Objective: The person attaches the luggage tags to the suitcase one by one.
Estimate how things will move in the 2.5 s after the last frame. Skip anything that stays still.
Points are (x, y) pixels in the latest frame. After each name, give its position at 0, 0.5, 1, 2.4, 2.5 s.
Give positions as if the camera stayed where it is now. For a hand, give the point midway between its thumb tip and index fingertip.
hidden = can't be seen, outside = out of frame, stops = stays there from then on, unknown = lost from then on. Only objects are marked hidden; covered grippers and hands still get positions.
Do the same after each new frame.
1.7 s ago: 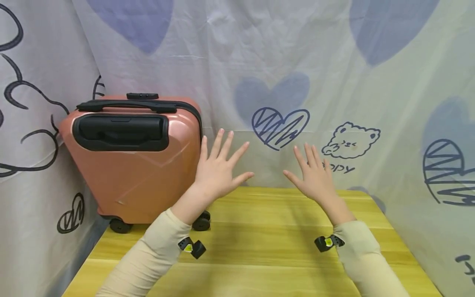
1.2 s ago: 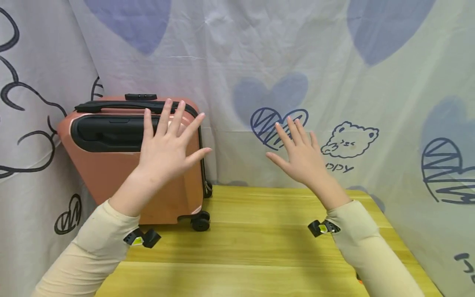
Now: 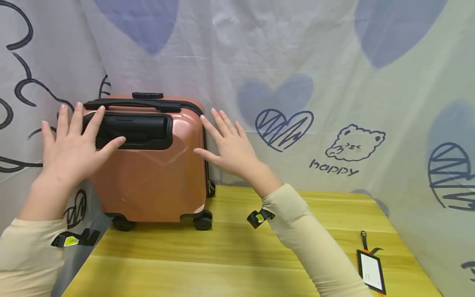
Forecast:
pink hard-shell suitcase: (145, 160) (145, 160) (149, 161) (174, 165) (178, 166)
left hand: (118, 124) (109, 125) (118, 130) (145, 137) (149, 137)
right hand: (199, 135) (181, 130) (183, 134) (211, 141) (215, 141)

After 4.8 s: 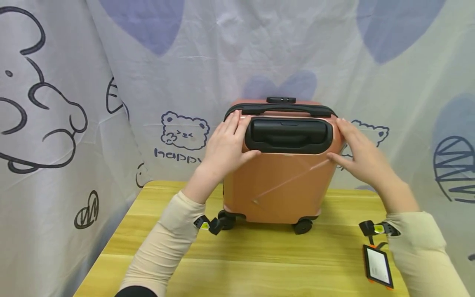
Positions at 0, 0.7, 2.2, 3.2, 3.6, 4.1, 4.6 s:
left hand: (252, 135) (254, 134) (264, 123) unknown
right hand: (324, 139) (367, 174) (368, 246) (366, 242) (368, 240) (367, 244) (372, 239)

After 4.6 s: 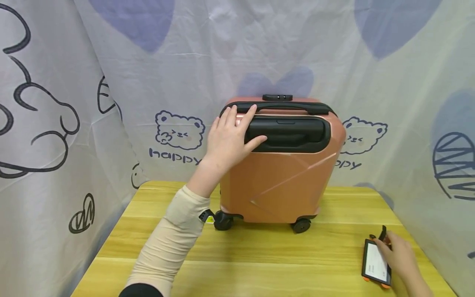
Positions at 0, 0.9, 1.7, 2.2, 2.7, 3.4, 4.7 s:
orange luggage tag with black strap: (376, 262) (363, 253) (353, 228) (355, 214) (358, 199) (348, 168) (306, 155)
right hand: (371, 237) (354, 233) (348, 209) (352, 194) (358, 179) (348, 150) (294, 122)

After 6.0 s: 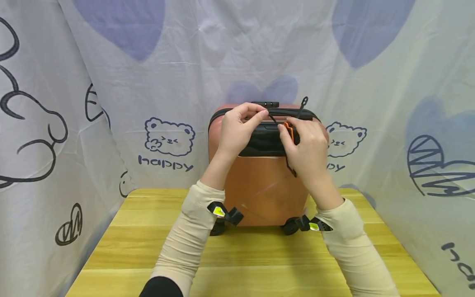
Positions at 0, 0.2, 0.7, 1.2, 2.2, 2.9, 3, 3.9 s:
orange luggage tag with black strap: (289, 147) (284, 149) (280, 147) (282, 144) (281, 146) stops
left hand: (264, 114) (263, 114) (259, 113) (260, 112) (264, 113) (267, 119) (267, 120) (270, 126)
right hand: (280, 123) (285, 118) (285, 113) (292, 107) (282, 114) stops

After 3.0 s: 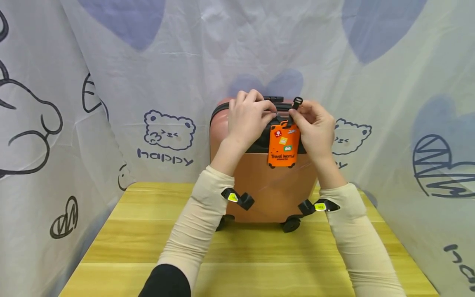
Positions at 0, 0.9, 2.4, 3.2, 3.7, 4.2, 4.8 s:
orange luggage tag with black strap: (284, 144) (286, 145) (274, 141) (272, 142) (274, 141) (272, 143) (271, 143)
right hand: (287, 111) (288, 111) (284, 113) (281, 120) (281, 117) (281, 119) (275, 121)

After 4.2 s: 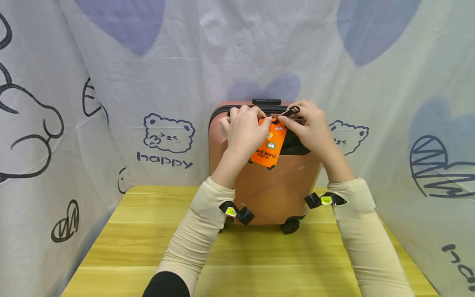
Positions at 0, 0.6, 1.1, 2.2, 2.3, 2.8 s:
left hand: (265, 121) (265, 121) (267, 120) (261, 109) (256, 106) (253, 106)

